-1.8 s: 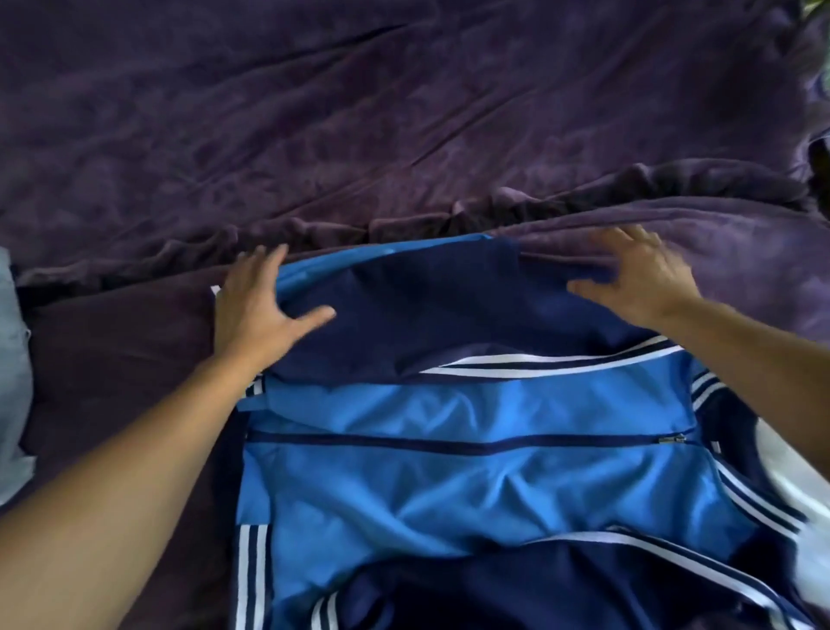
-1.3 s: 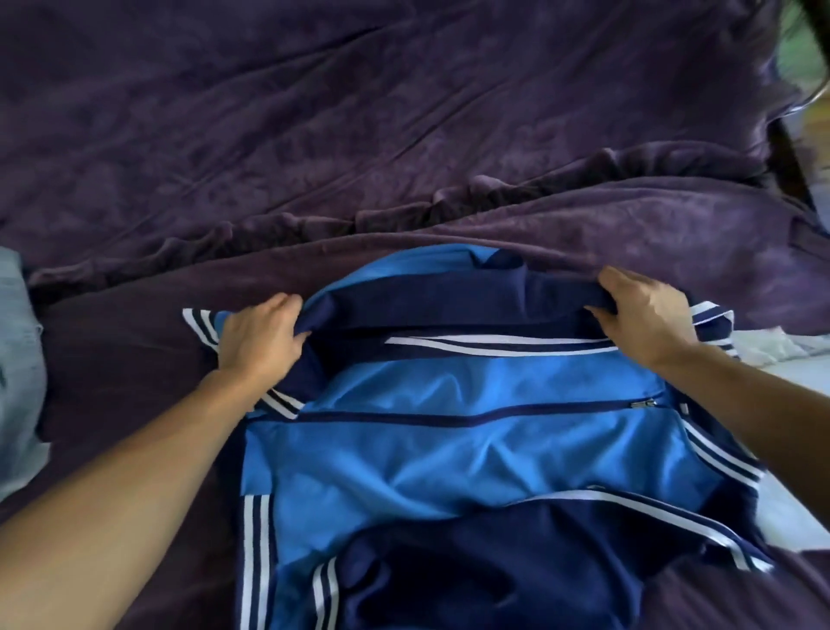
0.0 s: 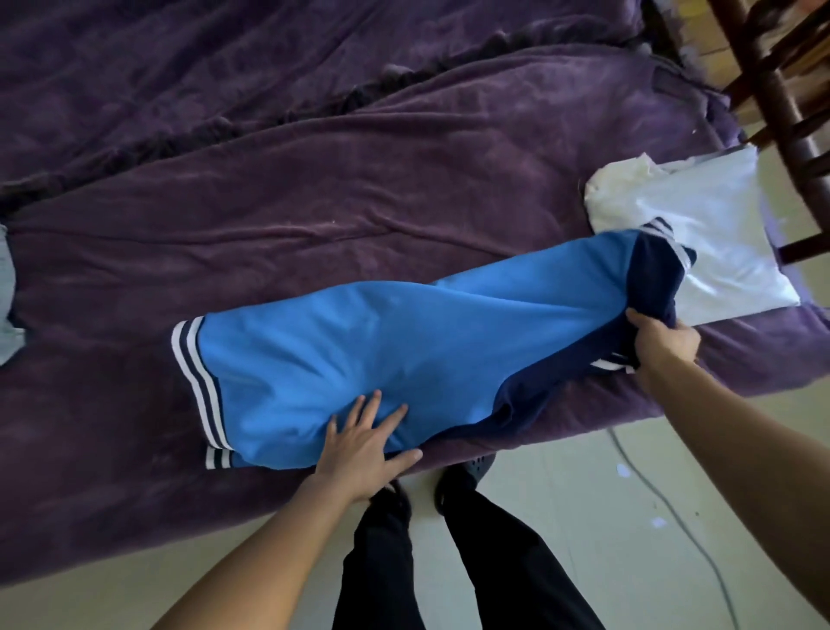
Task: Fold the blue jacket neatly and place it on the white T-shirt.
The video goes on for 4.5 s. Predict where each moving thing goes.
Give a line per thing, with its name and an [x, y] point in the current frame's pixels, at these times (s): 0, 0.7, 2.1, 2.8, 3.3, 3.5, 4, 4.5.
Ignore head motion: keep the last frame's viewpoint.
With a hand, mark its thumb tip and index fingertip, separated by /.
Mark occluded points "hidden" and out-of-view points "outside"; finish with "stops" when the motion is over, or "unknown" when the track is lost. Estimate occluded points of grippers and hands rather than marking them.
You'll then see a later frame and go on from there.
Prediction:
blue and navy track jacket: [434, 357] [360, 358] [280, 372] [289, 371] [522, 214] [637, 120] [642, 103] [637, 86]
left hand: [420, 451]/[404, 400] [356, 380]/[374, 345] [232, 322]/[216, 307] [206, 310]/[207, 306] [454, 119]/[441, 120] [591, 11]/[560, 18] [649, 114]/[647, 76] [595, 175]/[577, 164]
right hand: [624, 312]/[633, 312] [429, 372]/[432, 360] [268, 384]/[278, 343] [276, 371]/[322, 325] [559, 193]/[596, 137] [703, 75]/[736, 15] [692, 113]/[697, 89] [700, 146]/[699, 118]

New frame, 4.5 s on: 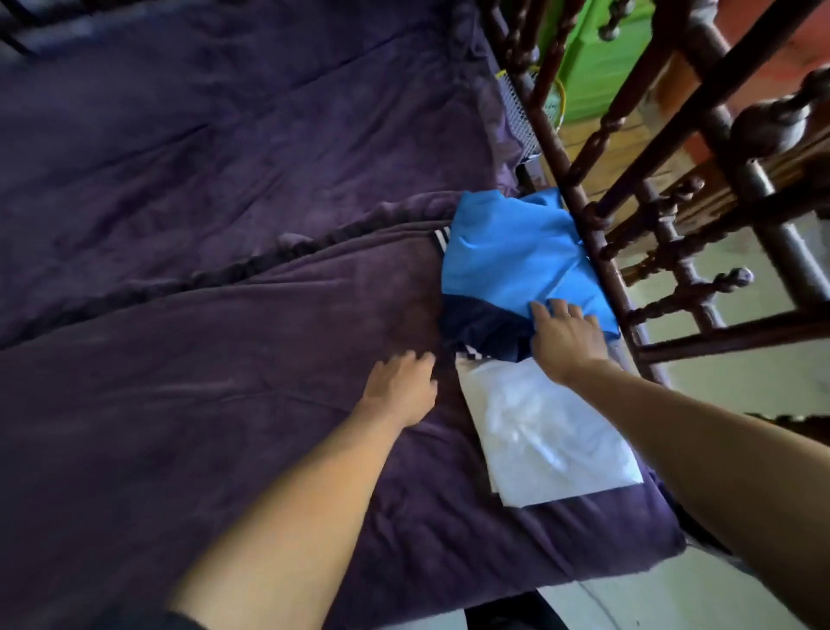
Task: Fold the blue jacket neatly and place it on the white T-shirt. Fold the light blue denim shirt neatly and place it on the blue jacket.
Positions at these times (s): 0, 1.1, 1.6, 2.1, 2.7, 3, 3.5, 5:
left hand: [433, 375]/[426, 355] outside outside outside outside outside outside outside
right hand: [537, 338]/[540, 307] outside outside outside outside outside outside outside

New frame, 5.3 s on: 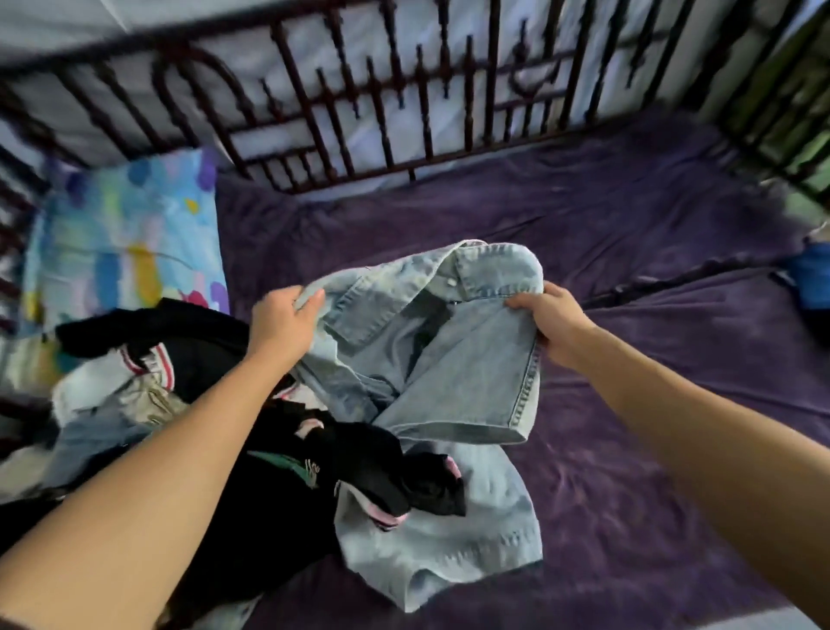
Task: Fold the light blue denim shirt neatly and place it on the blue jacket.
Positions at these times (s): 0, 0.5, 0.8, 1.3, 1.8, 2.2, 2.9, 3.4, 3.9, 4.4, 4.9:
light blue denim shirt: [434, 383] [295, 354] [230, 415] [507, 493] [663, 455] [641, 448] [625, 444] [628, 472] [624, 431] [606, 437] [610, 437]
left hand: [319, 287]/[309, 317] [44, 88]/[65, 83] outside [476, 306]/[470, 324] [691, 317]/[685, 321] [641, 357]/[637, 358] [576, 416]/[576, 419] [530, 396]/[525, 390] [492, 348]/[481, 338] [463, 336]/[449, 337] [567, 542]/[557, 517]
right hand: [505, 302]/[504, 290] [460, 277]/[480, 283] unknown

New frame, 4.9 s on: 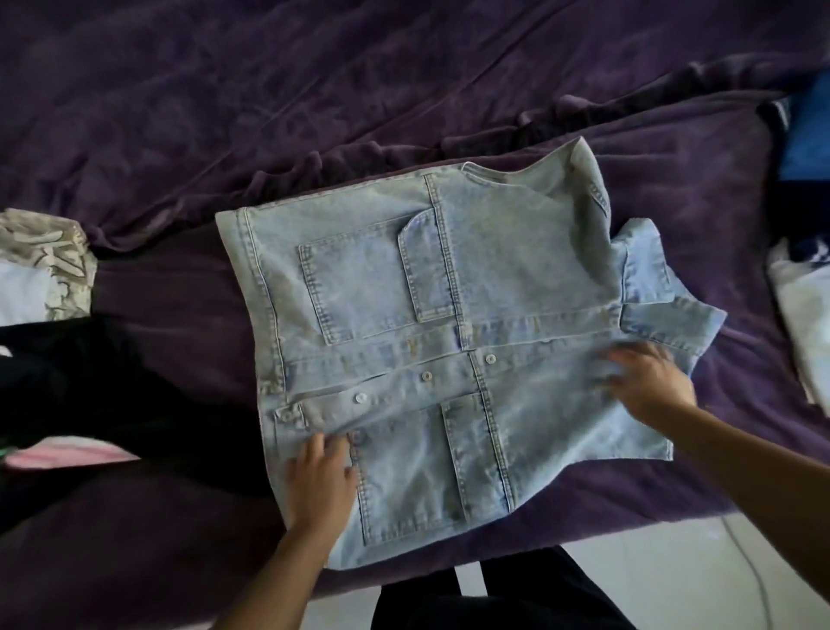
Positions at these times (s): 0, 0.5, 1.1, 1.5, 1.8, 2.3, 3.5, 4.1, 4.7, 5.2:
light blue denim shirt: [454, 351] [453, 347] [461, 357] [462, 374] [444, 316] [448, 255] [387, 259] [384, 272] [264, 283] [277, 296]
left hand: [352, 491]/[348, 463] [316, 518]/[304, 528] [388, 550]/[377, 512] [343, 527]/[340, 528] [250, 378]/[253, 365] [342, 243]/[333, 221] [314, 256]/[318, 253] [424, 318]/[432, 289] [120, 357]/[132, 349] [263, 287]/[224, 261]
right hand: [609, 380]/[605, 362] [633, 438]/[647, 445] [659, 474]/[669, 474] [723, 456]/[722, 456] [722, 255]/[710, 263] [609, 162]/[613, 163] [400, 325]/[405, 287] [478, 262]/[497, 249] [221, 339]/[232, 303] [324, 315]/[338, 274]

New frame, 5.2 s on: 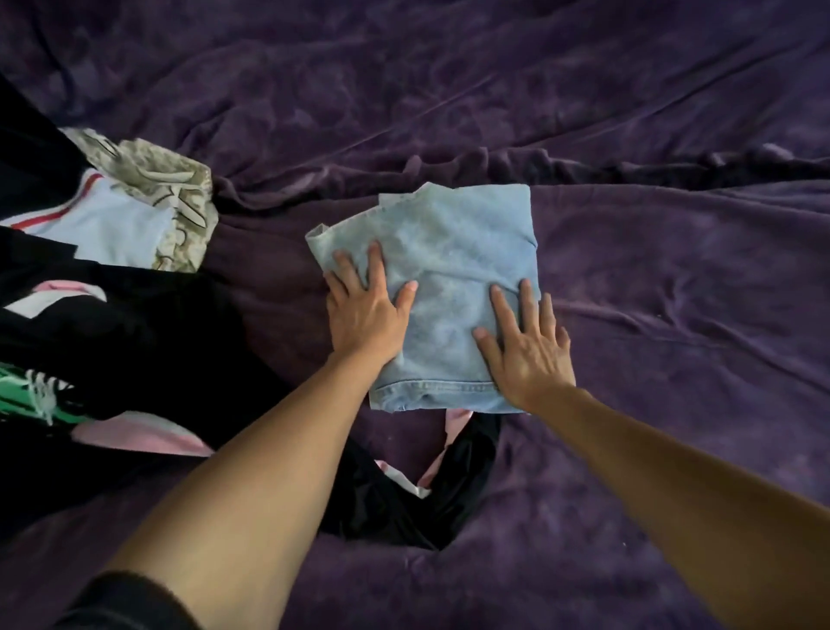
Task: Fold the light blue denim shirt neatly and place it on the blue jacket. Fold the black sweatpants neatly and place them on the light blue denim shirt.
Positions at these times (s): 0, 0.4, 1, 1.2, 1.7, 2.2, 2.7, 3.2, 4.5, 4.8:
light blue denim shirt: [441, 296] [440, 297] [692, 375] outside outside outside outside outside stops
black sweatpants with pink stripes: [207, 383] [207, 383] [207, 383] [207, 383] [207, 383] [207, 383] [207, 383] [207, 383] [207, 383] [240, 413]
left hand: [409, 283]/[367, 246] [397, 297]/[342, 273] [726, 353]/[670, 283] outside outside outside outside outside outside outside
right hand: [477, 329]/[495, 286] [485, 293]/[526, 261] outside outside outside outside outside outside [196, 526]/[219, 474] [85, 371]/[121, 349]

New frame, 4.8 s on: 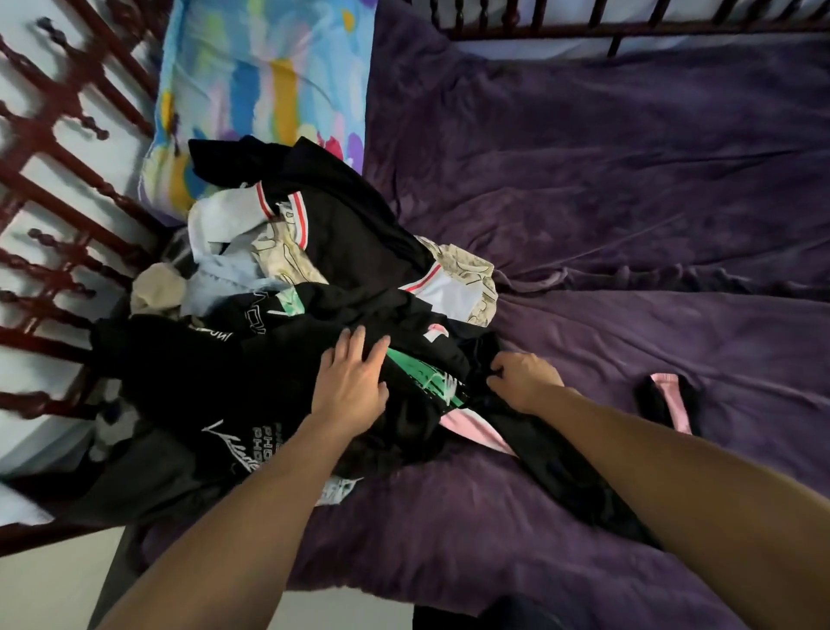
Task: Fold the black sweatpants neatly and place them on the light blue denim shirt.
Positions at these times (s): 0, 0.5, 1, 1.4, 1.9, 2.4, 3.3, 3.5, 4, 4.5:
black sweatpants with pink stripes: [519, 422] [530, 424] [570, 346] [752, 323] [679, 399] [559, 360] [587, 312] [651, 149] [543, 322] [706, 444]
left hand: [387, 378]/[385, 330] [359, 378]/[361, 341] [434, 347]/[423, 286] [726, 479]/[643, 289] [618, 371]/[679, 345] unknown
right hand: [489, 375]/[492, 366] [469, 300]/[477, 308] [645, 142]/[627, 160] unknown

